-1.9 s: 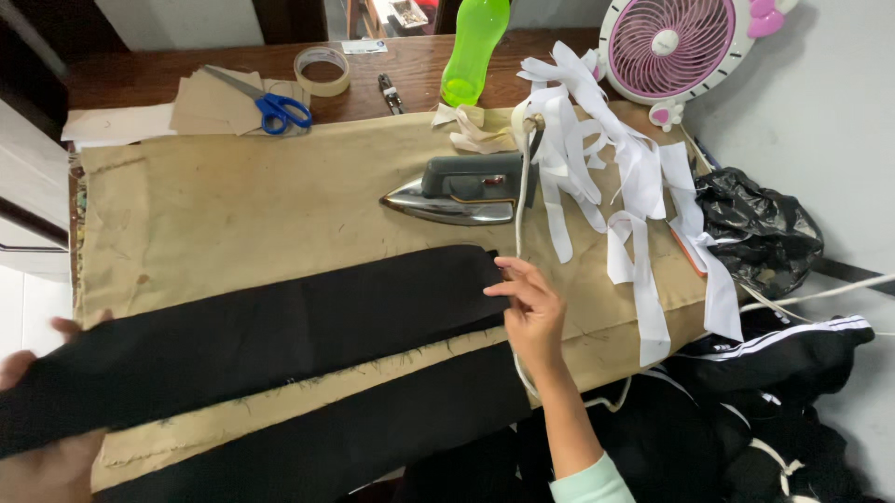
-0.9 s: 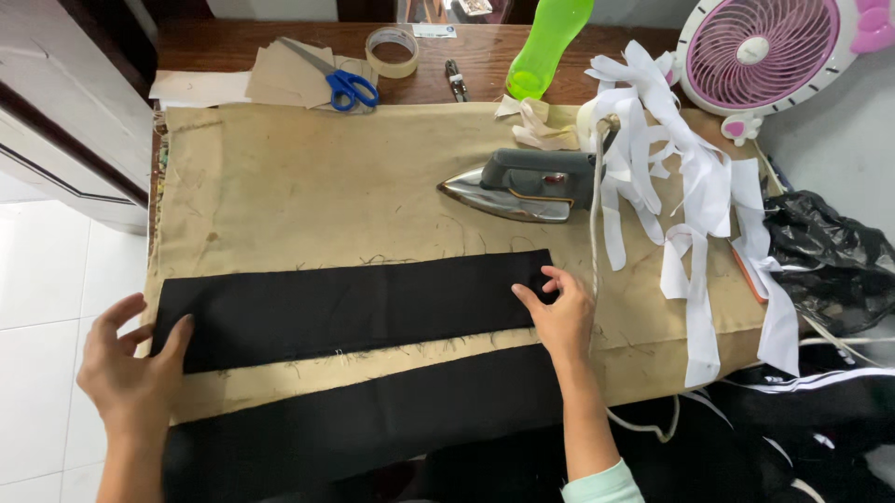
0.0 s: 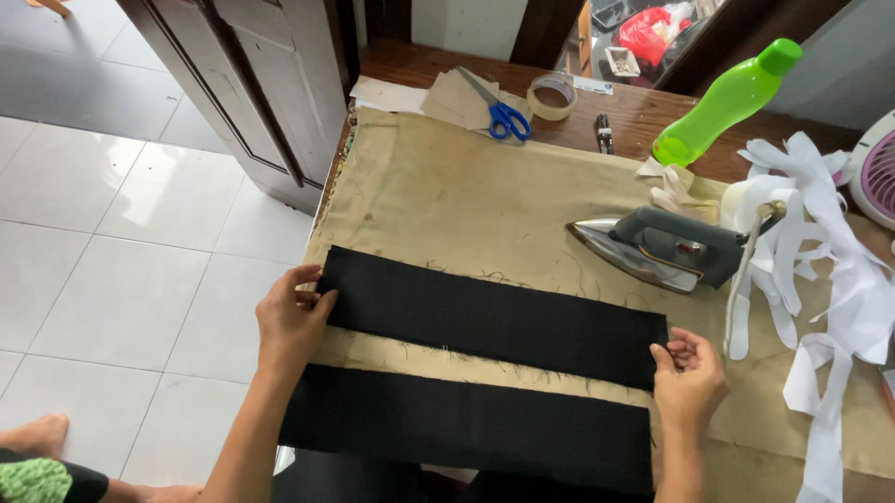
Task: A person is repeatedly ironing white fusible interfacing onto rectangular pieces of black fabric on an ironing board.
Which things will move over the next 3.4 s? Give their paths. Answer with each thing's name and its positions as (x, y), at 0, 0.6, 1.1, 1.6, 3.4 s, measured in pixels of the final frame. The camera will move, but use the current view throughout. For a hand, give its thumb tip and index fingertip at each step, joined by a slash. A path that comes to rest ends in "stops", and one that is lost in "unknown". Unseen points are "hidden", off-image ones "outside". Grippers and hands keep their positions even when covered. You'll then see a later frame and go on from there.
white interfacing strip: (834, 380) (834, 374) (875, 424) (555, 404) (507, 459)
left hand: (332, 303)/(322, 279) (309, 308)/(300, 283) (386, 386)/(398, 360) (478, 391)/(479, 386) (392, 487)/(401, 499)
right hand: (656, 354)/(675, 340) (788, 430)/(839, 438) (818, 473)/(833, 462) (581, 407)/(570, 379) (551, 368)/(568, 348)

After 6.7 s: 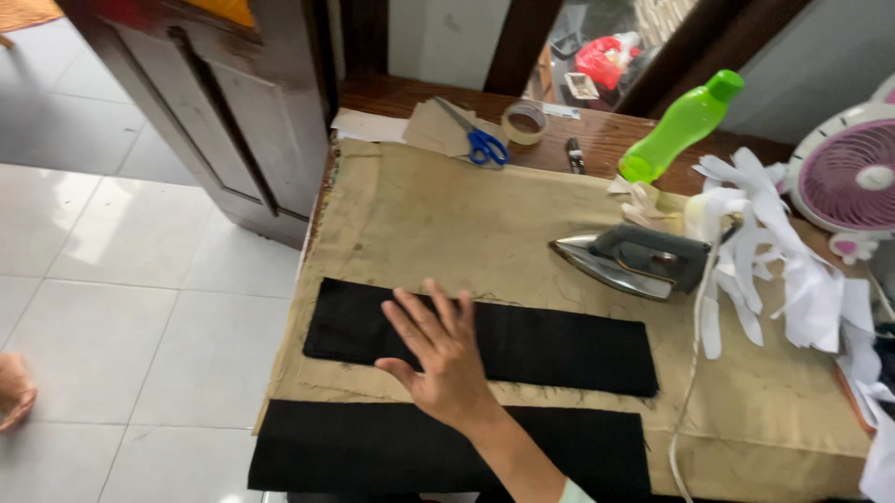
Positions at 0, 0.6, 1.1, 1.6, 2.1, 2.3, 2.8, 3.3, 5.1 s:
white interfacing strip: hidden hidden (378, 451) (476, 334) (476, 338) (480, 338) (481, 338) (479, 340) (470, 339)
right hand: (378, 370)/(387, 312) (442, 395)/(449, 333) outside (600, 365)/(607, 370) (600, 368)/(620, 358) (602, 368)/(623, 355) (606, 369)/(626, 355) (611, 369)/(630, 356) (733, 398)/(729, 399)

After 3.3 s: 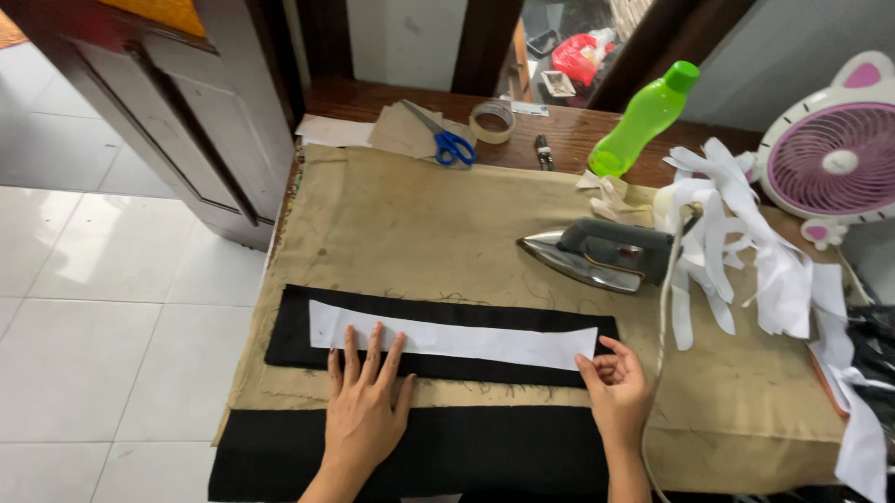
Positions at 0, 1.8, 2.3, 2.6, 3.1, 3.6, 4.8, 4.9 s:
gray corded clothes iron: (601, 254) (601, 254) (601, 254) (601, 254) (601, 254) (598, 263) (551, 345) (550, 347)
left hand: (416, 387)/(403, 342) (412, 390)/(402, 340) (413, 387)/(403, 337) (413, 385)/(404, 338) (412, 387)/(403, 340) (412, 387)/(402, 341) (382, 373)/(362, 336) (369, 364)/(352, 335)
right hand: (582, 364)/(601, 349) (705, 387)/(701, 388) unknown

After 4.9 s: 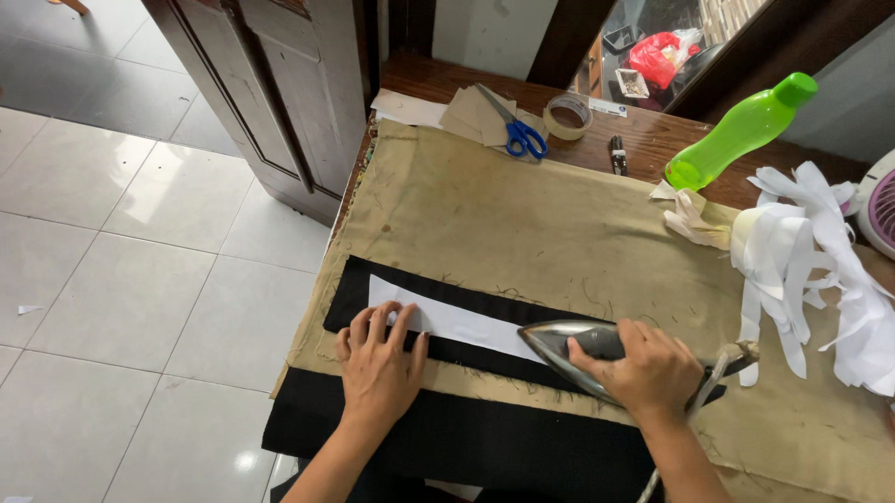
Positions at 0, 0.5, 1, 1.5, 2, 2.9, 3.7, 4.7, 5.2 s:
white interfacing strip: (492, 334) (492, 334) (482, 328) (479, 328) (459, 325) (526, 340) stops
gray corded clothes iron: (613, 361) (594, 360) (587, 355) (581, 352) (559, 352) (520, 334) (480, 326) (429, 313) (398, 303)
left hand: (426, 346)/(413, 316) (410, 342)/(404, 319) (408, 321)/(391, 311) (411, 321)/(370, 283) (388, 315)/(352, 273) (364, 309)/(341, 281) (290, 314)/(274, 308) (274, 321)/(267, 313) (271, 324)/(264, 317)
right hand: (573, 347)/(623, 358) (556, 353)/(609, 363) (549, 347)/(601, 354) (541, 339)/(592, 345) (519, 352)/(568, 350) (479, 327)/(525, 330) (436, 319)/(485, 321) (382, 306)/(430, 306) (350, 297)/(397, 298)

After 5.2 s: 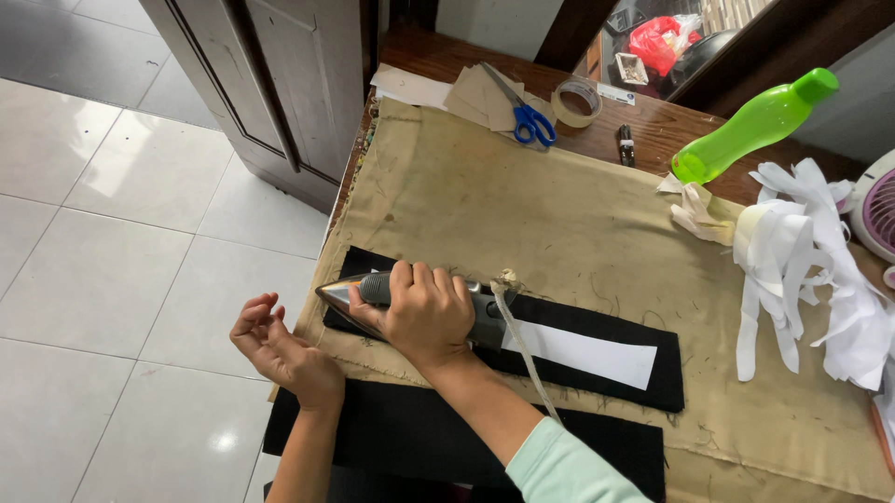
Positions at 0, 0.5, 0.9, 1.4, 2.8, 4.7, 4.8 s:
gray corded clothes iron: (408, 305) (393, 302) (386, 296) (387, 290) (432, 274) (385, 311) (383, 308)
right hand: (356, 298)/(407, 299) (341, 293)/(390, 290) (330, 285)/(381, 285) (324, 282)/(380, 273) (377, 261)/(430, 255) (323, 307)/(376, 300) (325, 311)/(374, 296)

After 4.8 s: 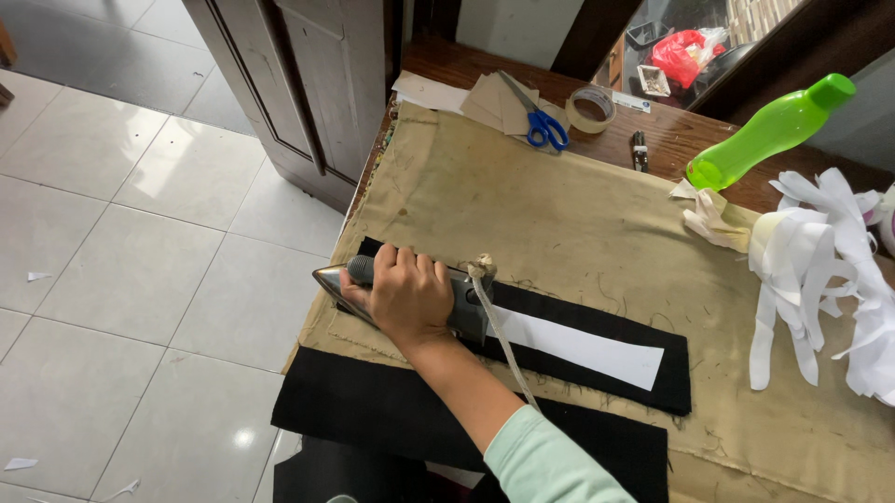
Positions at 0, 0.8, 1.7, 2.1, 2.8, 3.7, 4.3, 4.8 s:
white interfacing strip: (519, 328) (519, 328) (519, 328) (519, 328) (472, 324) (519, 337) stops
gray corded clothes iron: (399, 295) (464, 301) (660, 374) (692, 327) (685, 283) stops
right hand: (345, 292)/(390, 279) (422, 284)/(469, 292) (643, 347)/(694, 377) (669, 294)/(719, 317) (600, 267)/(630, 249) (389, 312)/(403, 290) (386, 320)/(379, 304) (379, 315)/(404, 316)

